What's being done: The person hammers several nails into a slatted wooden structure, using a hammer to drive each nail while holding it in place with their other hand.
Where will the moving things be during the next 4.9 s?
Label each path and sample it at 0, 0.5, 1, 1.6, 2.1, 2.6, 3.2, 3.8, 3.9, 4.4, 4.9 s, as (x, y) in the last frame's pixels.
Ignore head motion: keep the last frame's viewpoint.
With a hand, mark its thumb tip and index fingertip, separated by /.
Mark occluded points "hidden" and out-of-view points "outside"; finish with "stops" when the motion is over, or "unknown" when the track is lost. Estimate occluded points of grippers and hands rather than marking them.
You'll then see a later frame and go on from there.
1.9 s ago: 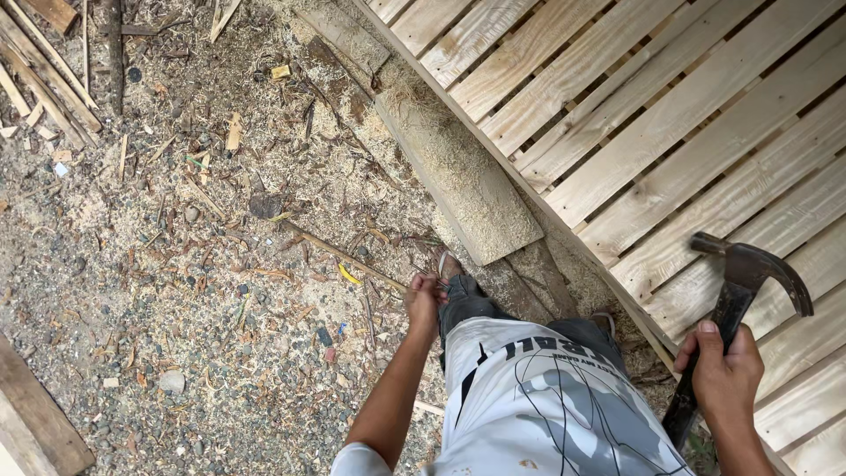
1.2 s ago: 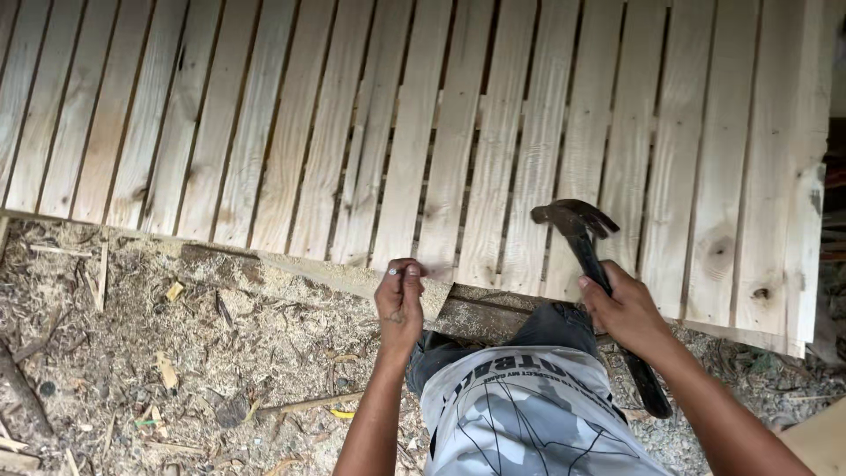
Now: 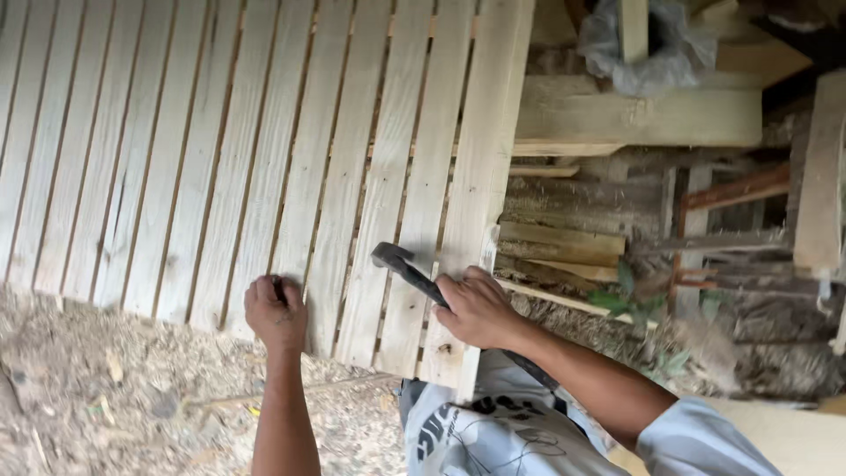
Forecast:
claw hammer with black handle: (434, 291) (433, 308) (444, 301) outside outside outside outside outside outside outside outside
large metal nail: (279, 287) (317, 330) (320, 330) (308, 309) (425, 54) outside outside outside outside outside outside
left hand: (285, 280)/(282, 282) (324, 327)/(329, 326) (322, 325)/(317, 319) (312, 308)/(310, 303) (435, 56)/(434, 51) outside outside stops
right hand: (441, 308)/(448, 300) (429, 325)/(435, 312) (446, 324)/(448, 316) (576, 14)/(576, 15) outside outside outside outside outside outside outside

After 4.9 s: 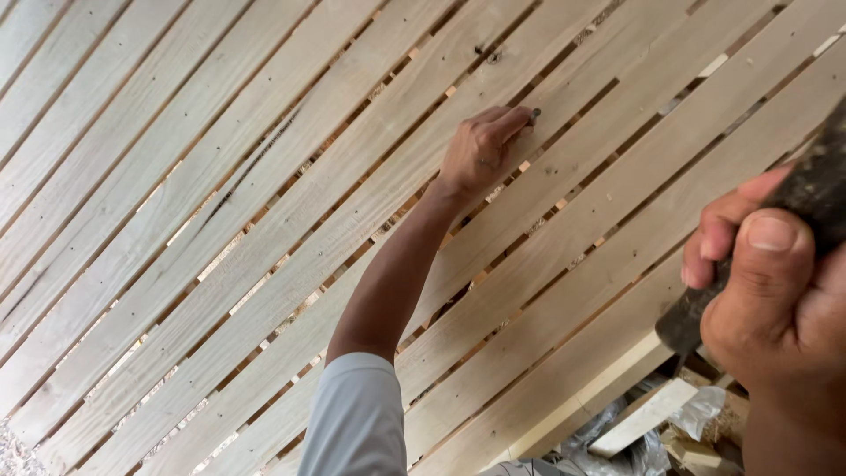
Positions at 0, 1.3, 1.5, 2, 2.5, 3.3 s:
claw hammer with black handle: (800, 205) (638, 174) (756, 217) (707, 367) (667, 372) (726, 250)
large metal nail: (534, 115) (540, 117) (465, 91) (504, 193) (509, 153) (541, 127)
left hand: (526, 125)/(530, 118) (525, 131)/(530, 124) (486, 100)/(491, 98) (512, 199)/(514, 193) (515, 156)/(522, 152) (534, 134)/(539, 128)
right hand: (755, 213)/(747, 216) (621, 212)/(637, 208) (711, 249)/(710, 244) (684, 390)/(676, 393) (656, 395)/(647, 400) (699, 285)/(688, 284)

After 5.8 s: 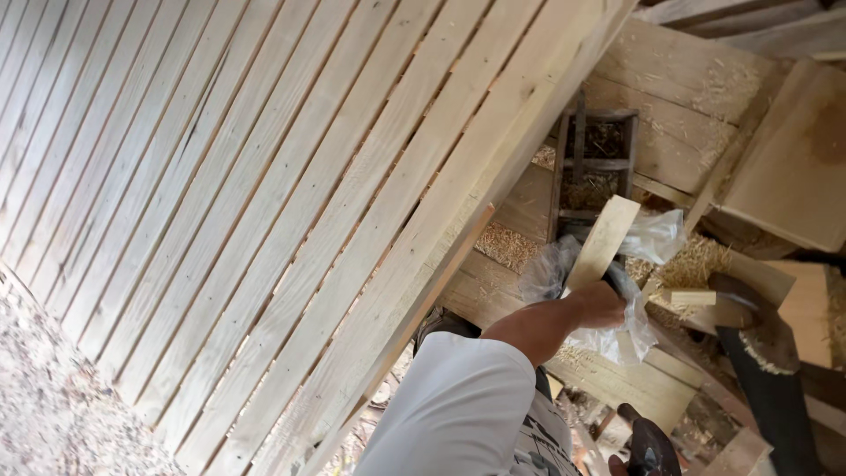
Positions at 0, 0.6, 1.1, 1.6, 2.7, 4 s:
claw hammer with black handle: (650, 447) (648, 380) (565, 134) outside outside outside
large metal nail: hidden (629, 313) (326, 19) outside outside (314, 32)
left hand: (608, 315)/(604, 315) (632, 307)/(614, 318) (345, 13)/(348, 13) outside outside (316, 30)/(316, 25)
right hand: (637, 433)/(641, 439) (654, 359)/(660, 354) (543, 148)/(546, 147) outside outside/(356, 2) outside

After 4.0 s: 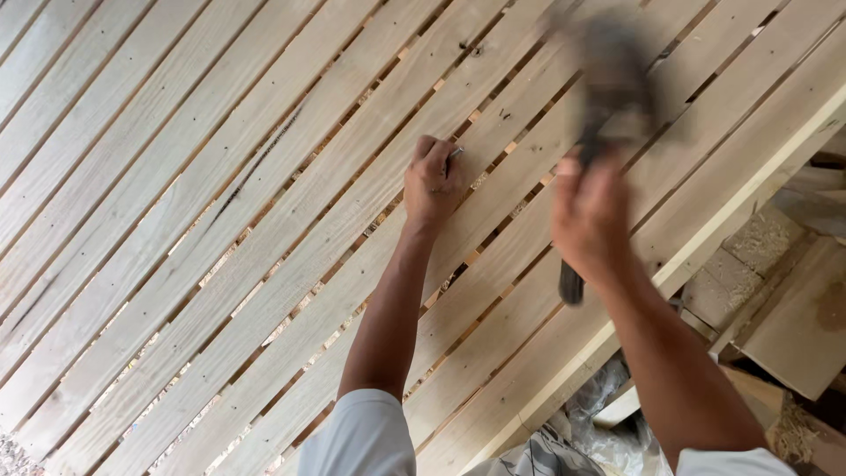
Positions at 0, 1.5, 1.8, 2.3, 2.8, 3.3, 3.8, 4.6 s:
claw hammer with black handle: (595, 139) (580, 219) (604, 255) (634, 209) (686, 121) (609, 100) (723, 344) outside
large metal nail: (452, 157) (450, 138) (488, 85) (510, 81) (511, 87) (506, 66) (429, 258) (491, 445)
left hand: (455, 156)/(457, 152) (449, 137)/(455, 130) (497, 102)/(496, 104) (510, 99)/(504, 98) (513, 101)/(506, 98) (491, 88)/(498, 86) (445, 268)/(449, 264) (493, 455)/(496, 446)
right hand: (556, 158)/(569, 162) (562, 215)/(569, 230) (589, 257)/(587, 271) (613, 223)/(615, 238) (656, 155)/(652, 161) (588, 134)/(605, 137) (692, 372)/(694, 376) outside

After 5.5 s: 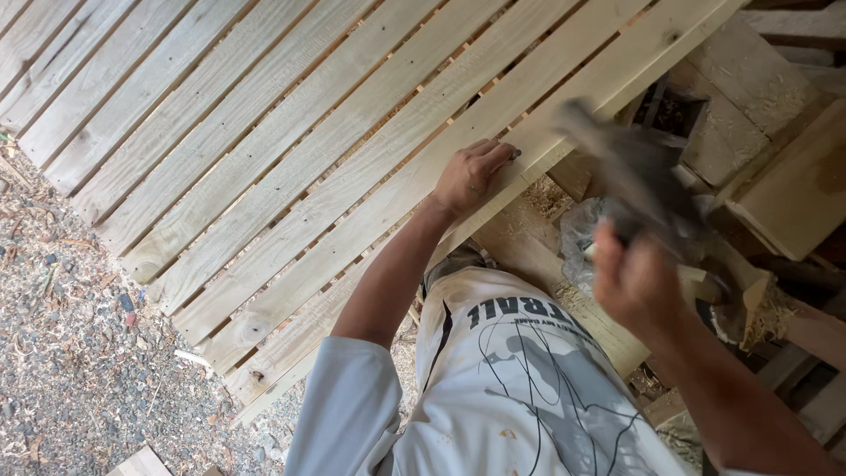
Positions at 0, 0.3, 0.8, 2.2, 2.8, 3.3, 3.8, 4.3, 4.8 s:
claw hammer with black handle: (632, 212) (634, 215) (654, 228) (524, 138) (581, 137) (533, 114) (512, 68) (529, 79) (495, 90)
large metal nail: (514, 153) (517, 158) (467, 114) (468, 102) (417, 69) (428, 62) (433, 65) (401, 52) (383, 19)
left hand: (508, 166)/(512, 153) (505, 170)/(515, 157) (481, 135)/(488, 129) (465, 117)/(470, 106) (426, 83)/(427, 77) (429, 72)/(429, 64) (430, 77)/(432, 64) (403, 57)/(406, 50) (384, 31)/(384, 26)
right hand: (596, 235)/(605, 235) (604, 245)/(612, 241) (626, 242)/(629, 240) (524, 164)/(538, 160) (560, 148)/(563, 161) (514, 125)/(523, 133) (477, 92)/(499, 94) (509, 93)/(517, 110) (477, 99)/(488, 114)

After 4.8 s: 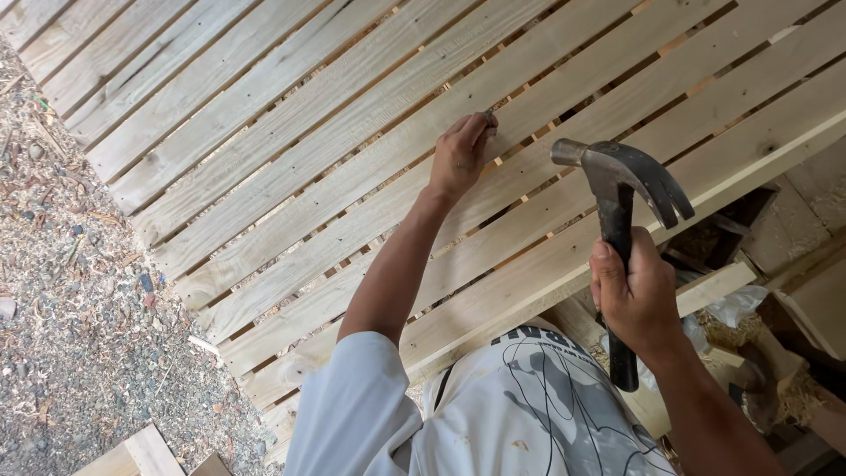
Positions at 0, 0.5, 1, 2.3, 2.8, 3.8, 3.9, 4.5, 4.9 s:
claw hammer with black handle: (616, 238) (601, 213) (690, 153) (576, 159) (668, 63) (554, 108) (548, 108) (529, 36) (490, 65)
large metal nail: (490, 116) (493, 118) (500, 118) (467, 68) (470, 71) (423, 25) (426, 21) (434, 25) (439, 45)
left hand: (488, 128)/(490, 124) (492, 127)/(494, 119) (492, 129)/(499, 117) (466, 78)/(466, 75) (465, 79)/(467, 73) (429, 36)/(427, 32) (430, 33)/(427, 29) (434, 34)/(433, 26) (434, 38)/(436, 26)
right hand: (598, 246)/(602, 255) (582, 224)/(588, 232) (614, 189)/(622, 184) (555, 173)/(568, 180) (606, 103)/(613, 112) (535, 120)/(545, 137) (528, 119)/(540, 136) (515, 61)/(523, 71) (479, 73)/(500, 73)

